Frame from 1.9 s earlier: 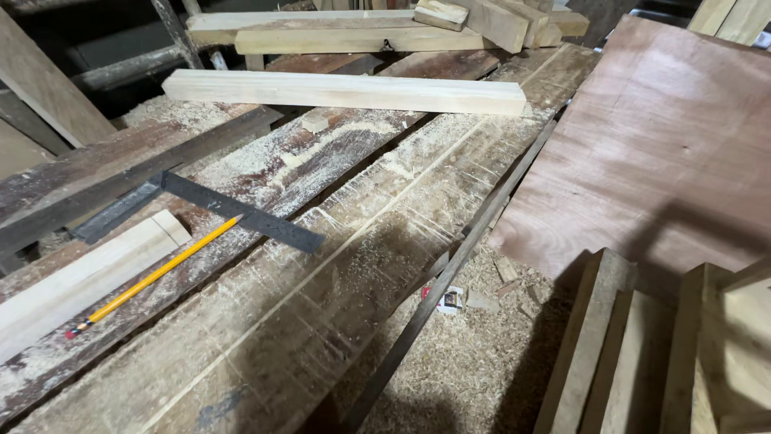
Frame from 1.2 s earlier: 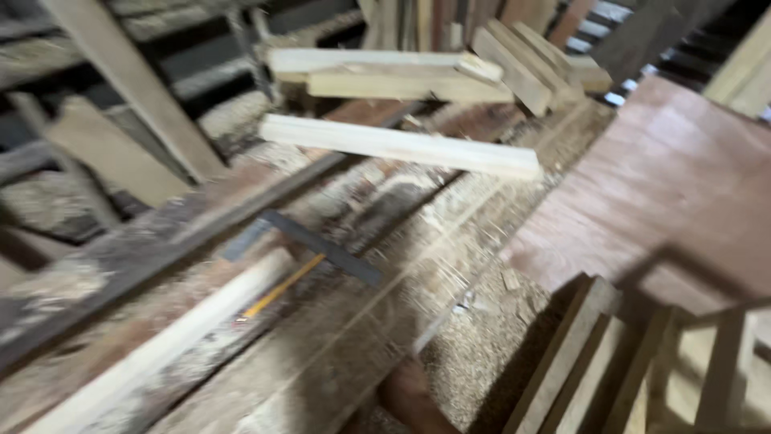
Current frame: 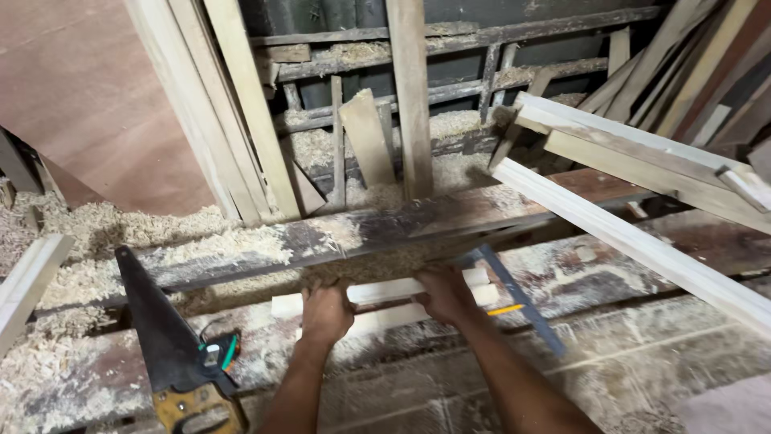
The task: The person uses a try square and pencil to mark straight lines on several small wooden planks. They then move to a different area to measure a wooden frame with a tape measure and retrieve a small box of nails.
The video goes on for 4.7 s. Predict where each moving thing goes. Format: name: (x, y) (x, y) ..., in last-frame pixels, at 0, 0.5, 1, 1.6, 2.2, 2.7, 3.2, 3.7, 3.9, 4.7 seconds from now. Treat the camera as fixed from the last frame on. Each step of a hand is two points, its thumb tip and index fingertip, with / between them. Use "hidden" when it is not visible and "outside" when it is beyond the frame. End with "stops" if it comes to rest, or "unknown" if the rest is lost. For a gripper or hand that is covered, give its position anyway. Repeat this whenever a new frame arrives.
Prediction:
left hand: (353, 304)/(353, 282) (321, 301)/(308, 290) (273, 302)/(273, 304) (296, 307)/(288, 310) (274, 322)/(282, 314) (277, 322)/(278, 319) (304, 310)/(293, 314) (395, 330)/(384, 279) (396, 326)/(385, 280) (398, 325)/(381, 284)
right hand: (415, 297)/(412, 276) (415, 297)/(409, 276) (465, 279)/(468, 273) (493, 296)/(493, 281) (487, 302)/(487, 287) (491, 297)/(488, 287) (491, 292)/(489, 280) (420, 321)/(411, 272) (422, 319)/(414, 278) (429, 307)/(410, 270)

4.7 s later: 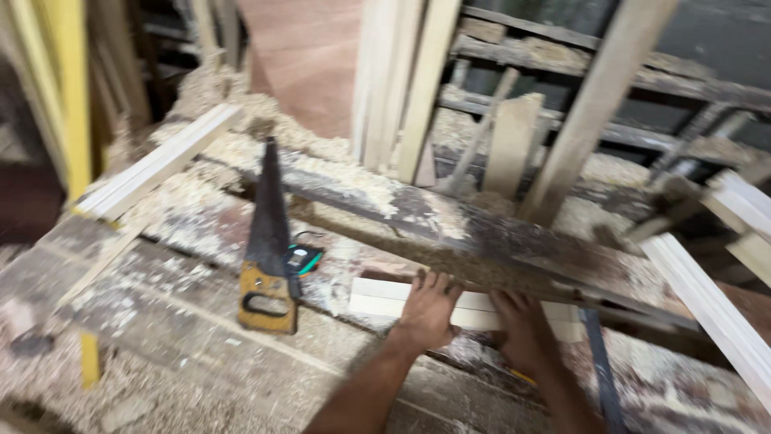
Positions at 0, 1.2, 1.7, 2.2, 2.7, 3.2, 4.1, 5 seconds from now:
short pale wooden plank: (464, 318) outside outside outside outside outside hidden hidden
short pale wooden plank: (466, 300) outside outside outside outside outside hidden hidden
left hand: (455, 331)/(458, 285) outside outside outside outside outside outside (240, 241)/(184, 219)
right hand: (492, 334)/(492, 288) outside outside outside outside outside outside (228, 228)/(216, 199)

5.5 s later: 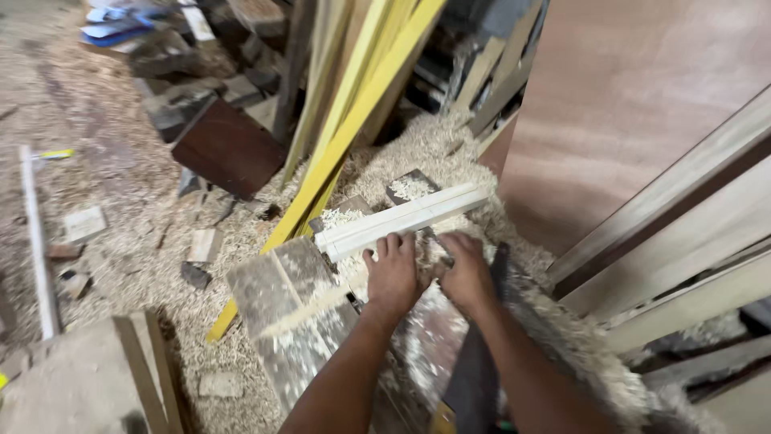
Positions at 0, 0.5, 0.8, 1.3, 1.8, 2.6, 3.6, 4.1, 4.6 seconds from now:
pair of short pale wooden planks: (406, 218) (406, 221) (408, 227) (560, 363) outside outside outside outside outside
left hand: (436, 272)/(407, 230) (414, 251)/(396, 208) (411, 248)/(396, 215) (528, 376)/(546, 333) outside outside outside outside outside
right hand: (435, 265)/(439, 234) (421, 242)/(412, 203) (425, 245)/(413, 209) (555, 394)/(569, 338) outside outside outside outside outside

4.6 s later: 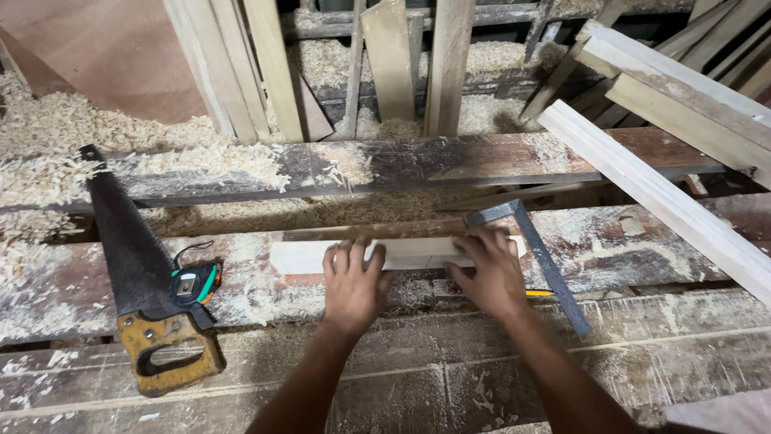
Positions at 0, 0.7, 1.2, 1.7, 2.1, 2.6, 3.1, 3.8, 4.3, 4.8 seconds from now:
metal try square: (546, 258) (536, 247) (532, 255) (525, 245) (434, 273) (424, 295) stops
yellow pencil: (532, 293) (532, 293) (532, 293) (532, 293) (532, 293) (532, 293) (501, 295) (496, 280) (469, 283) (480, 272)
left hand: (393, 274)/(378, 245) (494, 232)/(483, 205) (485, 221)/(475, 204) (464, 192)/(474, 188) (406, 229)/(409, 204) (418, 270)/(413, 230) (400, 257)/(403, 232) (413, 264)/(397, 236) stops
right hand: (446, 265)/(459, 243) (528, 256)/(538, 240) (529, 272)/(539, 262) (519, 262)/(528, 243) (423, 292)/(439, 270) (411, 312)/(429, 292) (479, 298)/(478, 287) (481, 266)/(472, 258) (458, 274)/(453, 262) (463, 263)/(455, 254)

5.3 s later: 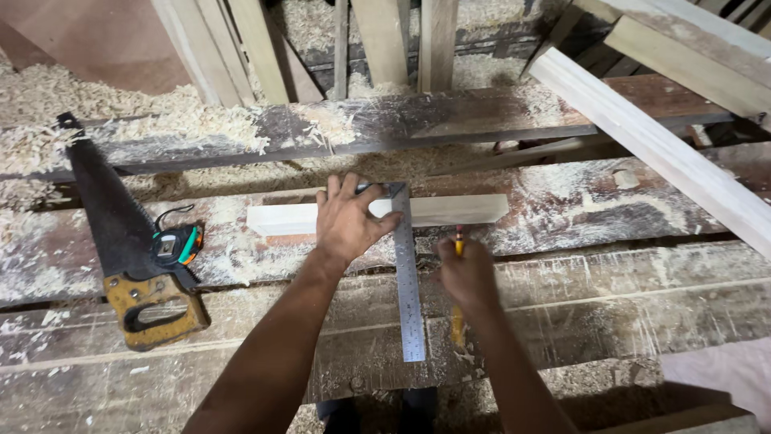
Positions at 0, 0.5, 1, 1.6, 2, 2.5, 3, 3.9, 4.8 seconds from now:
metal try square: (406, 256) (411, 250) (436, 235) (474, 228) (489, 213) (457, 235) (441, 248) (449, 260) (449, 272)
yellow pencil: (458, 287) (432, 284) (457, 266) (506, 236) (521, 230) (485, 239) (464, 246) (515, 220) (509, 241)
pair of short pale wooden planks: (379, 211) (379, 211) (381, 213) (360, 213) (358, 176) (330, 209) (336, 202) stops
left hand: (398, 225)/(383, 196) (376, 196)/(346, 172) (377, 188)/(346, 234) (361, 194)/(343, 219) (371, 173)/(364, 143) (364, 225)/(362, 182) (415, 223)/(430, 176) (430, 231)/(438, 198) (422, 238)/(440, 215)
right hand: (441, 242)/(435, 254) (417, 246)/(409, 250) (437, 230)/(436, 245) (475, 227)/(469, 237) (493, 215)/(480, 217) (458, 234)/(449, 241) (446, 241)/(438, 261) (485, 207)/(485, 217) (480, 234)/(482, 224)

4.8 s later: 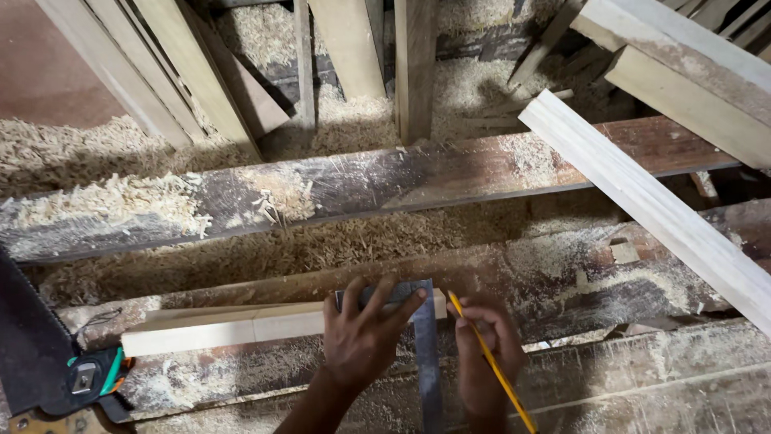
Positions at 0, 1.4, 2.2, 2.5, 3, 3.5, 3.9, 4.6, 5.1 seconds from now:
metal try square: (428, 362) (426, 345) (424, 337) (437, 316) (472, 317) (451, 315) (470, 265) (442, 338) (436, 343)
yellow pencil: (494, 365) (477, 357) (485, 356) (460, 294) (497, 296) (472, 299) (488, 258) (452, 291) (443, 293)
pair of short pale wooden planks: (283, 325) (283, 325) (283, 325) (283, 325) (289, 325) (292, 342) (300, 289) (295, 313) (289, 310)
left hand: (398, 315)/(418, 292) (399, 301)/(415, 274) (402, 298)/(413, 267) (409, 302)/(389, 240) (374, 327)/(362, 303) (347, 360)/(338, 288) (339, 301)/(325, 256) (352, 322)/(324, 287) (407, 308)/(416, 266)
right hand: (462, 322)/(463, 311) (447, 317)/(444, 311) (444, 328)/(440, 331) (439, 297)/(438, 309) (454, 310)/(467, 313) (428, 314)/(438, 315) (446, 265)/(449, 261) (436, 313)/(425, 320) (424, 311)/(416, 324)

